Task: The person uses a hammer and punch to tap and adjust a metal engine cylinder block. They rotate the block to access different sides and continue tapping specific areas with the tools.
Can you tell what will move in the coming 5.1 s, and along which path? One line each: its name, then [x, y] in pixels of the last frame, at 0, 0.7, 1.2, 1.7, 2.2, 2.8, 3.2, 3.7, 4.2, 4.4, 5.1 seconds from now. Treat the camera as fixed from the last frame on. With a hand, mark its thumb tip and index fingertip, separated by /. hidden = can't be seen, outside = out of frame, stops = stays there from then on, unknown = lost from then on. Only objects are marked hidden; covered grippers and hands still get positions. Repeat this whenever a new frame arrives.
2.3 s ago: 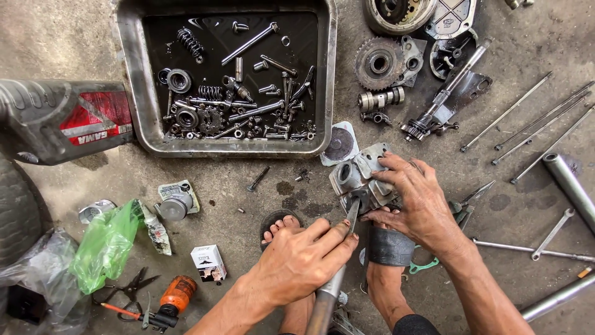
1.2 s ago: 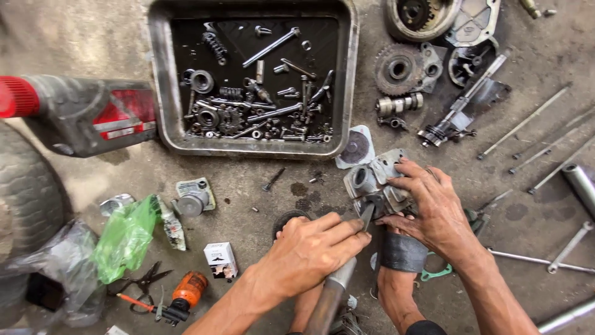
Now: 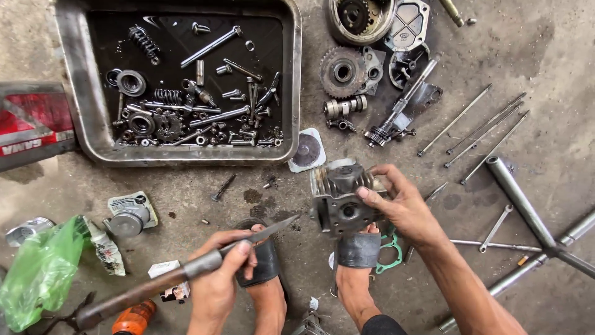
grey finned metal cylinder head: [343, 197] [334, 197] [331, 196] [331, 194] [333, 197] [326, 199] [323, 199] [324, 197] [321, 193] [321, 190] [327, 199]
long-handled pointed metal punch tool: [200, 266] [317, 267] [309, 266] [293, 237] [313, 263] [288, 281] [290, 281] [299, 288] [295, 283] [291, 279] [255, 285]
left hand: [247, 246]/[251, 238] [331, 236]/[336, 225] [329, 238]/[333, 229] [321, 218]/[324, 209] [327, 231]/[329, 224] [309, 248]/[313, 239] [309, 247]/[312, 238] [313, 257]/[315, 245] [309, 248]/[311, 236] [313, 248]/[312, 234] [288, 253]/[289, 248]
right hand: [360, 190]/[365, 178] [359, 179]/[352, 184] [359, 174]/[354, 185] [355, 165]/[356, 181] [352, 197]/[359, 195] [340, 202]/[355, 200] [336, 203]/[353, 200] [334, 202]/[353, 198] [331, 193]/[352, 193] [335, 182]/[353, 183] [344, 203]/[357, 198]

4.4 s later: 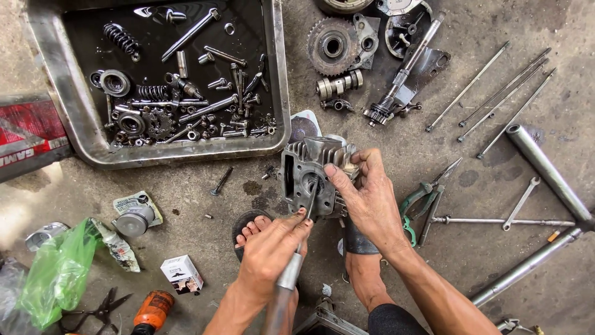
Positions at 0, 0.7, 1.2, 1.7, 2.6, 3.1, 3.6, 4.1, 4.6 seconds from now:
grey finned metal cylinder head: [317, 178] [326, 187] [326, 187] [336, 187] [332, 189] [337, 186] [318, 189] [305, 187] [300, 189]
long-handled pointed metal punch tool: [289, 272] [250, 281] [265, 260] [298, 261] [276, 252] [272, 239] [248, 254] [261, 268] [241, 246]
left hand: [311, 239]/[308, 225] [283, 246]/[284, 241] [296, 232]/[302, 223] [313, 237]/[318, 226] [303, 233]/[310, 221] [299, 223]/[305, 223] [283, 235]/[289, 228] [277, 254]/[291, 239] [276, 228]/[279, 222]
right hand: [331, 169]/[352, 169] [343, 190]/[359, 184] [346, 189]/[360, 182] [360, 188]/[370, 180] [353, 196]/[364, 186] [361, 191]/[371, 181] [331, 198]/[349, 187] [308, 211]/[330, 186] [300, 219]/[322, 190]

